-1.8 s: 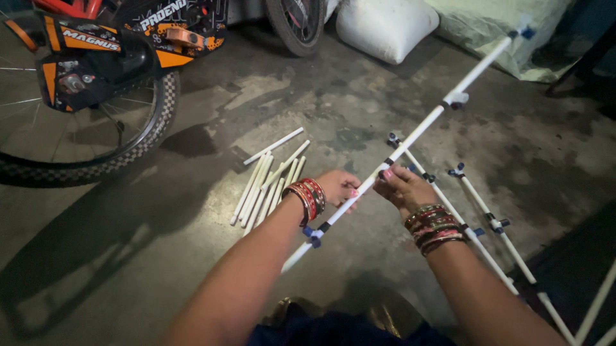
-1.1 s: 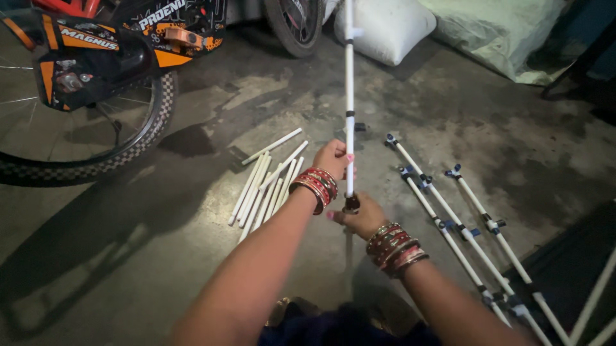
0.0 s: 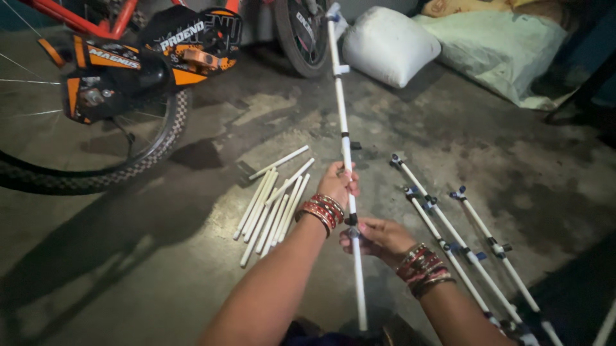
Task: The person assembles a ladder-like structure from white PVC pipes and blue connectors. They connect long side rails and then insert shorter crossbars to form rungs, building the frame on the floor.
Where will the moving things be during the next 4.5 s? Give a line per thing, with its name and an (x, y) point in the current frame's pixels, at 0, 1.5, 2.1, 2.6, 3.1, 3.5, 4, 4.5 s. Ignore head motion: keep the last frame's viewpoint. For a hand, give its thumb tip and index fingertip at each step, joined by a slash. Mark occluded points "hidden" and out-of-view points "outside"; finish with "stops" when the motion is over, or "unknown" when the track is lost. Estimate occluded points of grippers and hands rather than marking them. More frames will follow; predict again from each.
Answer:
long white pipe rail with connectors: (346, 144) (323, 172) (339, 161) (350, 139) (309, 116) (318, 117) (327, 156) (326, 187)
left hand: (350, 170)/(351, 164) (331, 156)/(330, 166) (335, 158)/(342, 164) (353, 174)/(355, 169) (324, 149)/(320, 144) (328, 152)/(324, 147) (340, 200)/(336, 189) (323, 229)/(323, 220)
right hand: (362, 225)/(348, 224) (358, 241)/(349, 239) (371, 227)/(358, 224) (374, 216)/(362, 216) (363, 270)/(362, 261) (361, 277)/(351, 266) (372, 268)/(371, 266) (468, 293)/(471, 288)

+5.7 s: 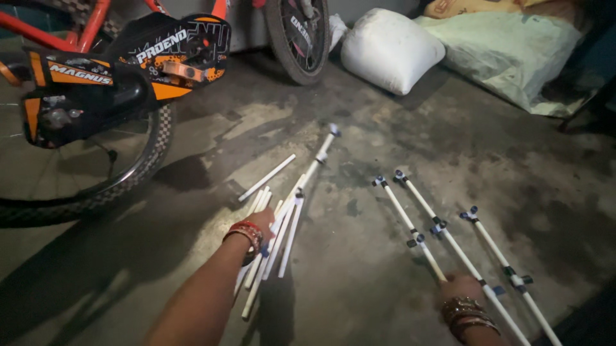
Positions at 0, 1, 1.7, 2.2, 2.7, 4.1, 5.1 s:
long white pipe rail with connectors: (295, 195) (281, 277) (292, 260) (293, 256) (296, 262) (291, 266) (297, 264)
long white pipe rail with connectors: (442, 279) (448, 309) (443, 300) (443, 300) (443, 300) (443, 300) (431, 298)
left hand: (273, 237)/(271, 223) (277, 294)/(269, 276) (290, 264)/(290, 258) (290, 260)/(289, 255) (290, 267)/(295, 258) (292, 265)/(303, 250) (294, 270)/(294, 261)
right hand: (440, 282)/(448, 278) (446, 309)/(455, 303) (344, 241)/(343, 222) (335, 230)/(332, 219) (337, 234)/(336, 237) (328, 259)/(327, 254) (426, 299)/(433, 293)

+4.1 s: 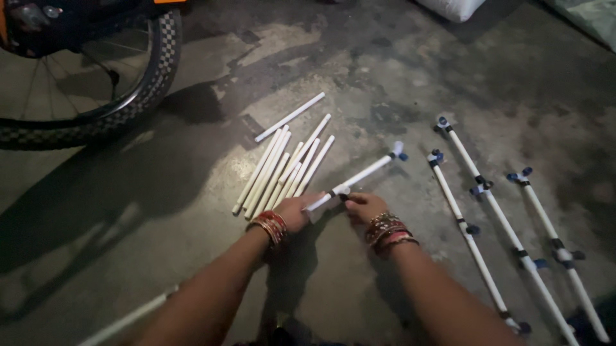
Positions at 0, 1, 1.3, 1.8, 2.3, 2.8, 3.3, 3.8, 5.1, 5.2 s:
long white pipe rail with connectors: (310, 208) (318, 207) (319, 206) (319, 200) (316, 200) (314, 203) (334, 205) (327, 212) (330, 198) (327, 204)
long white pipe rail with connectors: (489, 281) (462, 255) (462, 254) (462, 257) (464, 258) (463, 258) (478, 294) (478, 294) (478, 294) (472, 282)
left hand: (312, 207)/(325, 192) (314, 211)/(314, 203) (320, 211)/(314, 193) (323, 203)/(319, 197) (318, 200)/(314, 199) (316, 203)/(315, 202) (333, 208)/(332, 209) (337, 215)/(327, 196) (334, 195)/(339, 196) (332, 200)/(336, 202)
right hand: (349, 203)/(348, 198) (450, 254)/(458, 249) (454, 254)/(463, 248) (454, 255)/(463, 252) (459, 257)/(464, 254) (457, 254)/(464, 251) (360, 200)/(357, 207) (347, 196)/(342, 205) (382, 164)/(377, 167) (403, 158)/(399, 156)

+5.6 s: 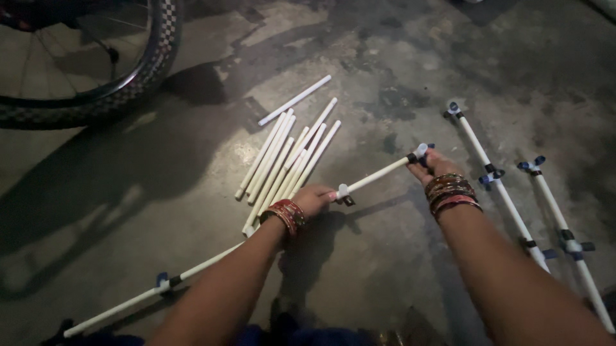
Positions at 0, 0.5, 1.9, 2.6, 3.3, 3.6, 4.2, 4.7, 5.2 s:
long white pipe rail with connectors: (252, 234) (316, 190) (337, 159) (337, 159) (337, 159) (337, 159) (359, 131) (326, 193) (328, 179)
long white pipe rail with connectors: (460, 227) (438, 178) (467, 259) (470, 262) (495, 284) (497, 287) (498, 264) (494, 258) (496, 258)
short white PVC pipe: hidden hidden (387, 170) (393, 168) (401, 171) (411, 174) (428, 155) (425, 149) (425, 147)
left hand: (335, 194)/(336, 199) (319, 188)/(319, 184) (353, 181)/(365, 169) (362, 177)/(373, 166) (365, 177)/(381, 167) (378, 172)/(388, 167) (357, 142)/(354, 128) (362, 144)/(364, 137) (359, 139)/(363, 134)
right hand: (430, 158)/(424, 148) (439, 176)/(446, 168) (435, 181)/(448, 166) (439, 174)/(447, 161) (455, 167)/(450, 167) (467, 171)/(460, 170) (491, 159)/(483, 158) (489, 156)/(480, 160) (490, 153)/(480, 153)

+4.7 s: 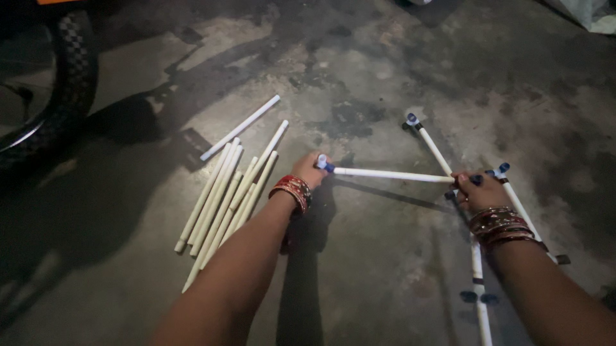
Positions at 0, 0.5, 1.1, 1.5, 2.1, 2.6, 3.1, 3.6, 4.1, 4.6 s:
long white pipe rail with connectors: (287, 240) (289, 221) (291, 226) (294, 224) (291, 225) (288, 230) (287, 229) (290, 243) (293, 250) (269, 270)
long white pipe rail with connectors: (479, 298) (482, 299) (484, 299) (484, 301) (483, 302) (486, 307) (486, 308) (506, 297) (484, 306) (455, 294)
short white PVC pipe: (394, 175) (394, 172) (399, 167) (403, 167) (400, 171) (401, 173) (402, 168) (423, 153) (408, 158) (380, 170)
left hand: (326, 173)/(329, 165) (323, 167)/(327, 161) (329, 159)/(333, 151) (332, 156)/(335, 149) (330, 156)/(335, 151) (329, 164)/(335, 158) (334, 150)/(333, 147) (352, 136)/(352, 138) (343, 137)/(341, 138) (318, 160)/(315, 159)
right hand: (462, 179)/(454, 182) (462, 175)/(453, 175) (467, 176)/(457, 177) (469, 177)/(460, 177) (466, 178)/(457, 178) (470, 180)/(460, 181) (467, 178)/(462, 180) (489, 171)/(487, 173) (469, 176)/(473, 181) (457, 198)/(450, 181)

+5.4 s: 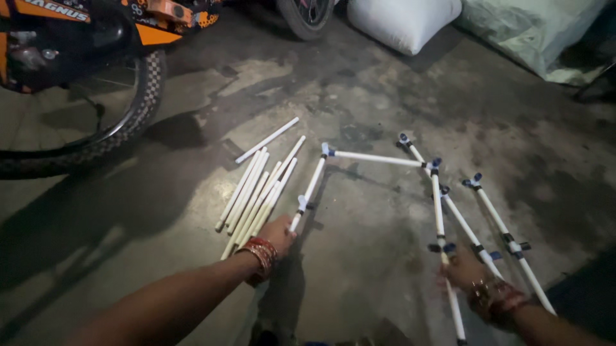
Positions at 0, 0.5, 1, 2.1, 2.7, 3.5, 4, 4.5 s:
long white pipe rail with connectors: (291, 231) (281, 253) (281, 263) (259, 204) (300, 183) (312, 188) (297, 210) (295, 247)
long white pipe rail with connectors: (454, 303) (454, 288) (467, 305) (417, 195) (421, 188) (441, 225) (432, 256) (436, 265)
short white PVC pipe: (378, 159) (382, 146) (389, 158) (335, 89) (359, 79) (358, 110) (351, 124) (354, 127)
left hand: (295, 234)/(292, 227) (307, 210)/(306, 201) (310, 222)/(311, 211) (277, 168)/(277, 158) (307, 151)/(306, 141) (313, 187)/(314, 177) (301, 213)/(300, 197) (274, 181)/(272, 176)
right hand: (443, 266)/(447, 253) (440, 241)/(442, 234) (451, 321)/(454, 322) (407, 184)/(410, 191) (414, 180)/(417, 181) (435, 222)/(441, 220) (426, 254)/(432, 248) (415, 206)/(427, 193)

